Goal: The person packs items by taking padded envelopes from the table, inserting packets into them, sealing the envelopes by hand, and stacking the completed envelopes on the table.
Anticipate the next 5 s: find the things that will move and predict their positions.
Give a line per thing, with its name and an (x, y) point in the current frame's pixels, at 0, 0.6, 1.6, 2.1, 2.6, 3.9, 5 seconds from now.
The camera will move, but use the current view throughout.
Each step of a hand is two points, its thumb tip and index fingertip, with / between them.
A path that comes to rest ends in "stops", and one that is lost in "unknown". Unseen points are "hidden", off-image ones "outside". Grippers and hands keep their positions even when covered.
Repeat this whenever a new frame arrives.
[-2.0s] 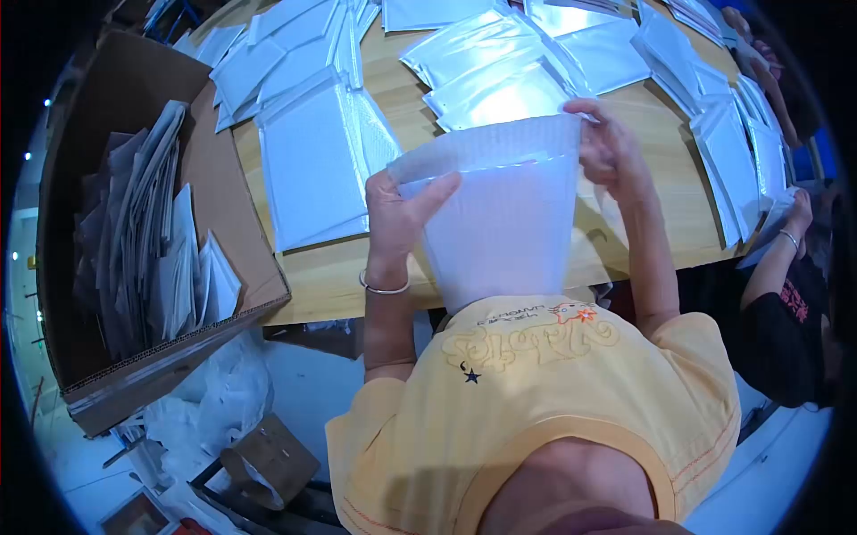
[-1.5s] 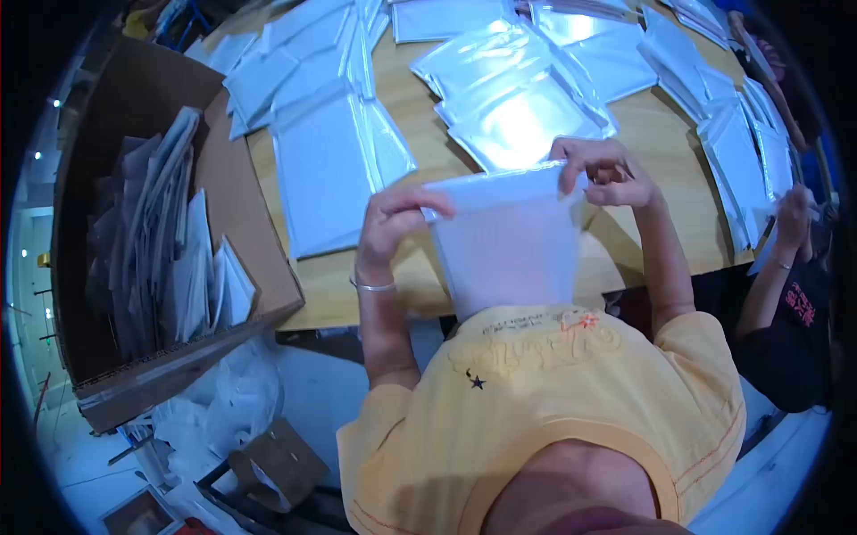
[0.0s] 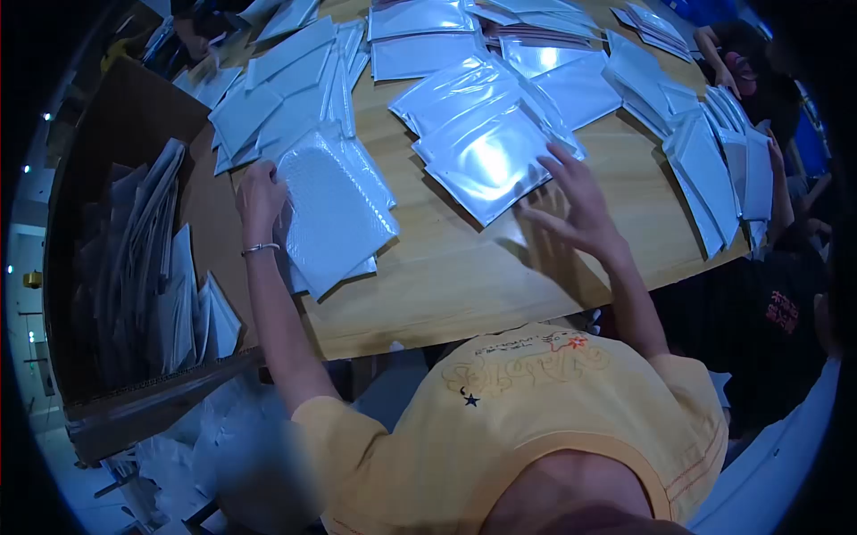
white padded envelope: (331, 211) (384, 230) (509, 271) (498, 262) (489, 253) (449, 35) hidden
orange packet in clear sleeve: (493, 163) (521, 160) (502, 250) hidden hidden hidden hidden
thin adhesive liner strip: hidden hidden hidden (449, 187) (604, 120) (549, 57) hidden
left hand: (282, 192)/(274, 179) (330, 246)/(311, 252) (492, 251)/(486, 237) (475, 240)/(464, 216) (455, 233)/(448, 221) (328, 213)/(322, 192) (275, 182)/(269, 178)
right hand: (531, 213)/(541, 157) (535, 176)/(519, 149) (513, 233)/(500, 235) (496, 218)/(490, 211) (631, 71)/(615, 56) outside (602, 241)/(608, 206)

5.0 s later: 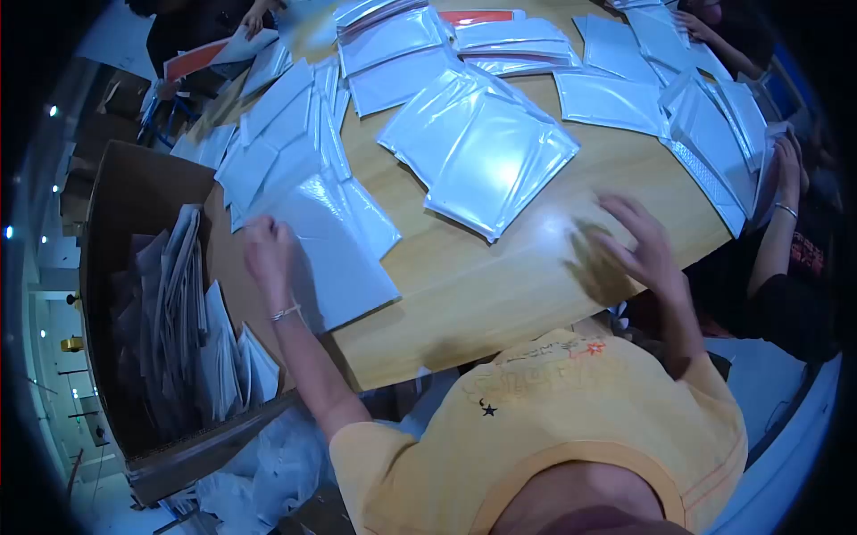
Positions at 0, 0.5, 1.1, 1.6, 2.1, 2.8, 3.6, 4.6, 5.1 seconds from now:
white padded envelope: (328, 254) (400, 279) (473, 264) (504, 288) (499, 289) (479, 281) (475, 276) (469, 294) hidden
orange packet in clear sleeve: (503, 171) (500, 164) (456, 105) (467, 238) hidden hidden hidden hidden hidden
left hand: (282, 238)/(277, 235) (343, 282)/(326, 294) (428, 272)/(408, 270) (462, 275)/(444, 266) (466, 267)/(445, 261) (441, 262)/(431, 247) (422, 260)/(416, 247) (401, 279)/(386, 249) (315, 276)/(312, 265)
right hand: (604, 241)/(603, 204) (478, 219)/(473, 192) (594, 20)/outside (490, 227)/(472, 221) (505, 245)/(489, 246) (429, 162)/(421, 158) (523, 205)/(511, 187) (489, 236)/(489, 231) outside

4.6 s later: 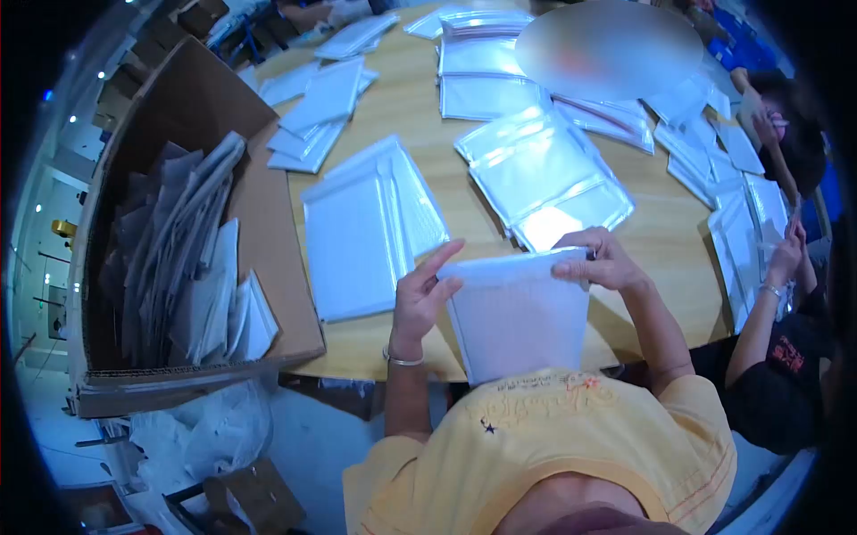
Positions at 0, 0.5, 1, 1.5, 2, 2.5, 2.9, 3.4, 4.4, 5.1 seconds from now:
white padded envelope: (355, 243) (355, 243) (355, 243) (359, 249) (451, 284) (528, 296) (552, 310) (547, 311) (538, 305) (516, 312)
orange packet in clear sleeve: (569, 211) (569, 211) (569, 211) (569, 211) (580, 216) (586, 112) (569, 181) (569, 224) hidden hidden
left hand: (458, 280)/(453, 246) (364, 248)/(364, 237) (343, 238)/(340, 223) (321, 218)/(318, 206) (415, 277)/(407, 276) (493, 281)/(489, 273) (508, 303)/(502, 290) (507, 291)/(504, 285) (512, 266)/(505, 242) (478, 276)/(479, 262)
right hand: (559, 268)/(558, 263) outside (686, 340)/(688, 354) (517, 232)/(541, 179) (501, 203)/(516, 181) (705, 106)/(698, 79) (640, 120)/(621, 100) (597, 192)/(574, 175) (527, 195)/(529, 191) (574, 257)/(560, 246)

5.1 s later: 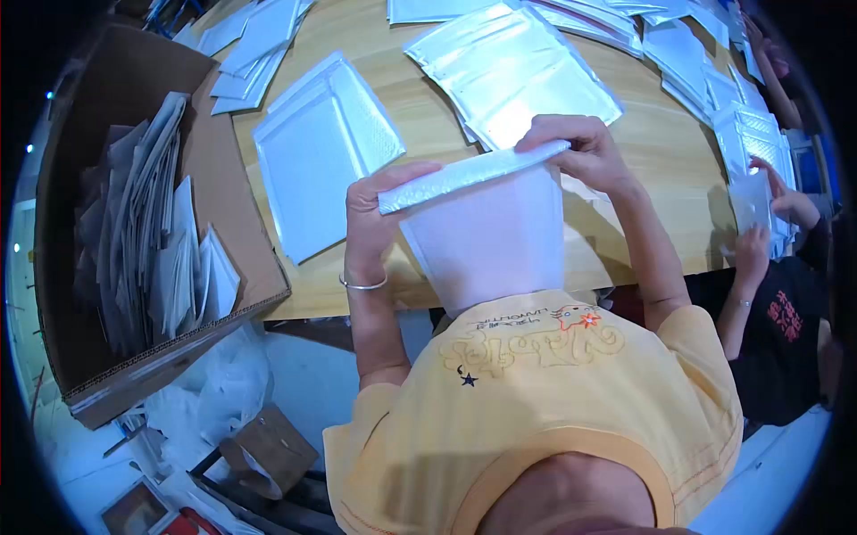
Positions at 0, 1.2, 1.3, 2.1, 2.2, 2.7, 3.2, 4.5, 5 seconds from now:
white padded envelope: (485, 227) outside outside hidden hidden hidden hidden hidden hidden
white padded envelope: (311, 174) (311, 174) (311, 174) (410, 230) (423, 216) (509, 212) (524, 232) (499, 223) (484, 215)
orange packet in clear sleeve: (552, 103) (552, 103) (552, 103) (576, 121) (585, 107) (535, 70) (574, 93) hidden hidden
left hand: (430, 191)/(429, 174) (290, 154)/(282, 130) (289, 151)/(282, 132) (346, 205)/(329, 211) (365, 196)/(347, 201) (446, 208)/(433, 197) (479, 219)/(478, 200) (461, 193)/(450, 162) (428, 194)/(420, 175)
right hand: (548, 163)/(529, 149) (624, 241)/(626, 247) (634, 299)/(640, 296) (539, 172)/(533, 145) (581, 133)/(580, 101) (657, 30)/(647, 0) (633, 15)/outside (434, 122)/(448, 127) (601, 116)/(601, 112)

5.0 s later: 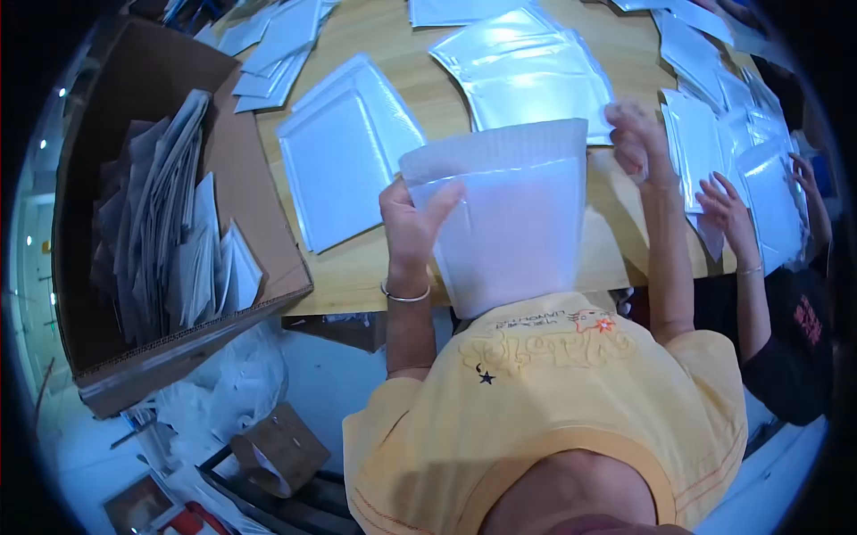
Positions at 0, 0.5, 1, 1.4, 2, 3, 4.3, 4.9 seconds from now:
white padded envelope: (506, 217) (504, 239) outside outside stops
bunch of white padded envelopes: (171, 181) (171, 181) (171, 181) (171, 181) (171, 181) (174, 172) (308, 64) (284, 94)
white padded envelope: hidden hidden hidden hidden hidden hidden (270, 218) (314, 192)
left hand: (456, 190)/(449, 172) (423, 211)/(442, 195) (369, 171)/(364, 156) (354, 162)/(353, 150) (223, 97)/(219, 98) (177, 194)/(171, 187) (378, 34)/(378, 30) (311, 201)/(263, 195)
right hand: (621, 118)/(621, 114) (576, 176)/(567, 180) outside (544, 26)/(558, 40) (679, 261)/(680, 244) (434, 184)/(427, 180) (448, 192)/(450, 194) (446, 192)/(447, 193)

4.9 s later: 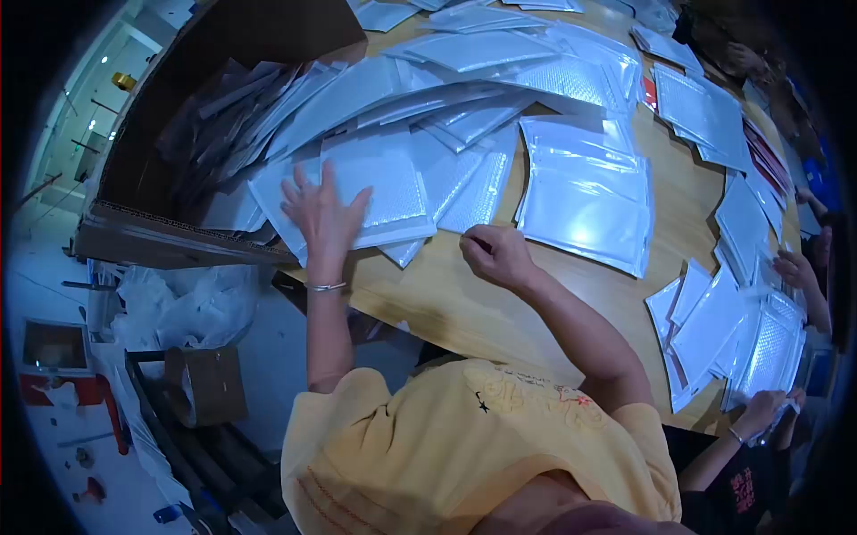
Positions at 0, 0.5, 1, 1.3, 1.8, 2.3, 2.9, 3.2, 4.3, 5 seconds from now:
bunch of white padded envelopes: (388, 91) (388, 91) (388, 91) (423, 70) (414, 69) (436, 86) (448, 86) (455, 86) (391, 82) (451, 143)
white padded envelope: (368, 187) (396, 188) (443, 190) (454, 195) stops
small stack of white padded envelopes: hidden hidden hidden (511, 49) (486, 37) (676, 96) (729, 214) (737, 196) stops
flat white packet: hidden hidden hidden hidden hidden (595, 209) (595, 209) (595, 209) (666, 236) (648, 272)
left hand: (361, 193)/(327, 165) (387, 218)/(354, 203) (401, 214)/(383, 194) (349, 99)/(367, 104) (353, 105)/(358, 105) (349, 125)/(353, 124) (476, 133)/(474, 87) (481, 119)/(489, 86) (388, 104)/(393, 104) (433, 140)/(454, 127)
right hand: (471, 245)/(471, 247) (469, 234)/(473, 228) (510, 115)/(512, 71) (483, 78)/(466, 50) (478, 75)/(472, 64) (687, 148)/(679, 122) (747, 268)/(750, 247) (645, 181)/(651, 149) (694, 257)/(714, 241) (687, 290)/(688, 257)

